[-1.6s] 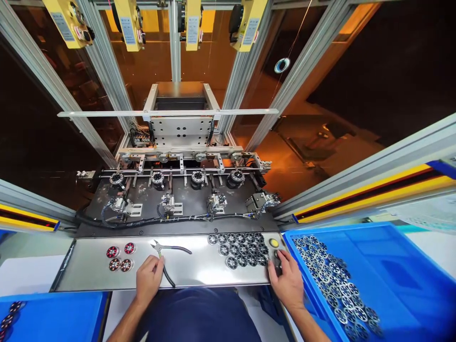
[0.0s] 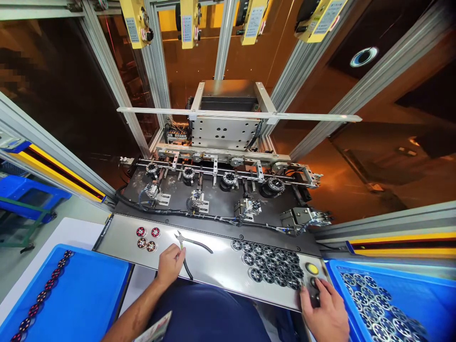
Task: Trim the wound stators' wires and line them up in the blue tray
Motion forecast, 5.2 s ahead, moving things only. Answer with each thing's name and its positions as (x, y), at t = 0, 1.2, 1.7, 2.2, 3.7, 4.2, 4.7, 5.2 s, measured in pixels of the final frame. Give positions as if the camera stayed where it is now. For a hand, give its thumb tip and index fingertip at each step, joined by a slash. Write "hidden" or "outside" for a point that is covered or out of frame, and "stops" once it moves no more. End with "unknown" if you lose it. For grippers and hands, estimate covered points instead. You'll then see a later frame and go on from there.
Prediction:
left hand: (186, 250)/(184, 247) (186, 251)/(184, 247) (186, 251)/(184, 252) (161, 255)/(161, 266) (152, 184)/(155, 173) (149, 186)/(155, 172) (151, 174)/(150, 164) (188, 182)/(190, 171)
right hand: (302, 286)/(314, 275) (314, 298)/(319, 282) unknown

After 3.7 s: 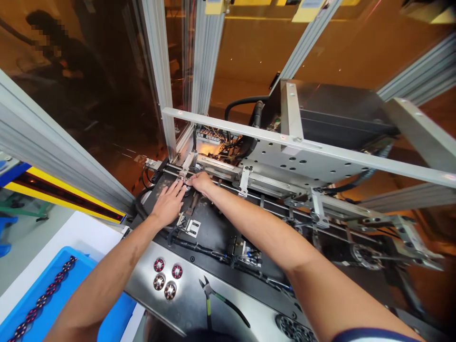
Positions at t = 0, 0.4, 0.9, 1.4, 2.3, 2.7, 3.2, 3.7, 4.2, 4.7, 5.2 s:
left hand: (181, 202)/(188, 188) (177, 204)/(187, 187) (193, 205)/(191, 187) (234, 218)/(239, 201) (226, 223)/(238, 202) (251, 221)/(251, 203) (306, 253)/(308, 231) (295, 248)/(307, 226) (362, 257)/(365, 243) (358, 266)/(392, 257) (352, 266)/(393, 255)
right hand: (184, 176)/(187, 175) (231, 212)/(230, 210) (232, 214)/(232, 209) unknown

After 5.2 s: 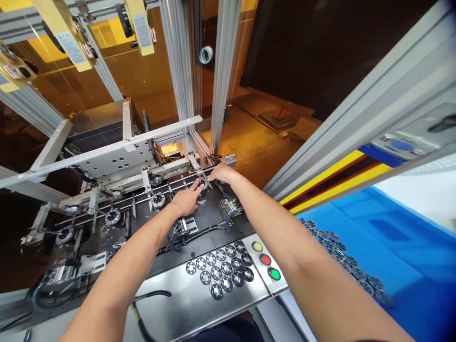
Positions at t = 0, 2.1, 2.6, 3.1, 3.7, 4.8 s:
left hand: (195, 208)/(205, 187) outside outside outside outside unknown

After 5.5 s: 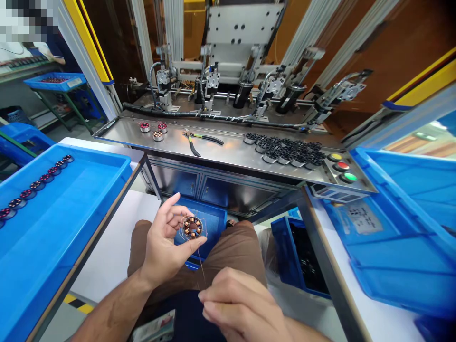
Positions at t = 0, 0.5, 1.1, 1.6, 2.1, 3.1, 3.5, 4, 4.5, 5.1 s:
copper-wound stator: (192, 228) (201, 233) (204, 239) (205, 237) (209, 239) (212, 246) (211, 246) (208, 249) (205, 249) (208, 253)
left hand: (204, 237)/(180, 195) (200, 242)/(183, 208) (206, 252)/(188, 209) (204, 250)/(191, 209) (208, 252)/(204, 210) (216, 257)/(215, 231) (220, 257)/(220, 231) (212, 256)/(215, 233) (213, 257)/(214, 234) (212, 261)/(218, 237)
right hand: (211, 309)/(200, 316) (213, 247)/(215, 248) (233, 246)/(238, 257) (218, 265)/(222, 272) (223, 245)/(231, 259) (226, 245)/(231, 256) (227, 249)/(230, 255) (228, 242)/(229, 242) (229, 245)/(228, 235) (228, 249)/(228, 260)

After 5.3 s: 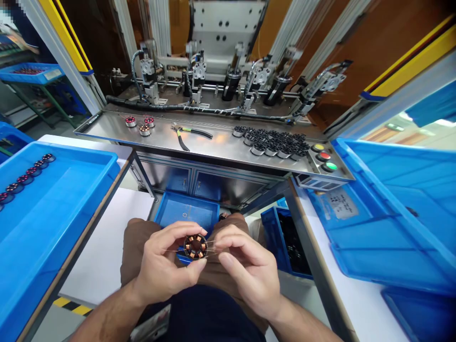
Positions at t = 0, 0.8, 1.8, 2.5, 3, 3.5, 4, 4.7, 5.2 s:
copper-wound stator: (195, 247) (197, 254) (207, 258) (204, 244) (209, 251) (206, 250) (208, 260) (204, 264) (205, 259)
left hand: (201, 257)/(206, 233) (203, 268)/(210, 239) (221, 277)/(212, 242) (194, 251)/(210, 238) (194, 295)/(184, 253) (204, 261)/(210, 250) (214, 284)/(206, 249) (190, 256)/(212, 257) (205, 266)/(216, 250)
right hand: (217, 249)/(215, 251) (214, 273)/(215, 247) (228, 265)/(218, 265) (221, 247)/(218, 256) (227, 244)/(223, 257) (226, 257)/(220, 266) (216, 242)/(219, 264) (227, 271)/(217, 273) (222, 281)/(219, 254)

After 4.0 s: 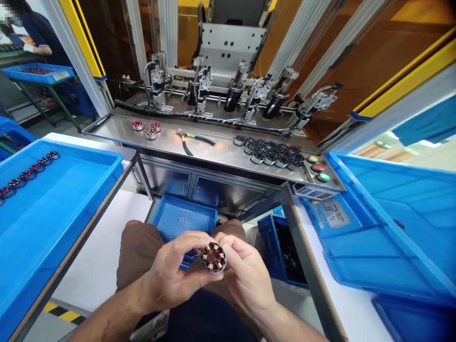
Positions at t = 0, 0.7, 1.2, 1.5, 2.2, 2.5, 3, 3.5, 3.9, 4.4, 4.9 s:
copper-wound stator: (213, 257) (211, 260) (210, 256) (209, 254) (212, 259) (209, 251) (209, 244) (219, 248) (220, 235) (214, 231) (209, 229)
left hand: (218, 280)/(214, 244) (198, 252)/(216, 256) (211, 261)/(220, 249) (209, 260)/(217, 245) (208, 252)/(223, 266) (191, 255)/(202, 230) (212, 268)/(207, 232) (215, 249)/(224, 232) (221, 263)/(210, 224) (214, 247)/(211, 226) (212, 250)/(212, 228)
right hand: (220, 241)/(222, 262) (232, 266)/(223, 268) (228, 274)/(226, 249) (227, 261)/(219, 259) (234, 261)/(224, 267) (232, 245)/(227, 255) (239, 237)/(235, 250) (242, 239)/(239, 250) (242, 231)/(242, 241) (238, 229)/(235, 244) (236, 236)/(208, 247)

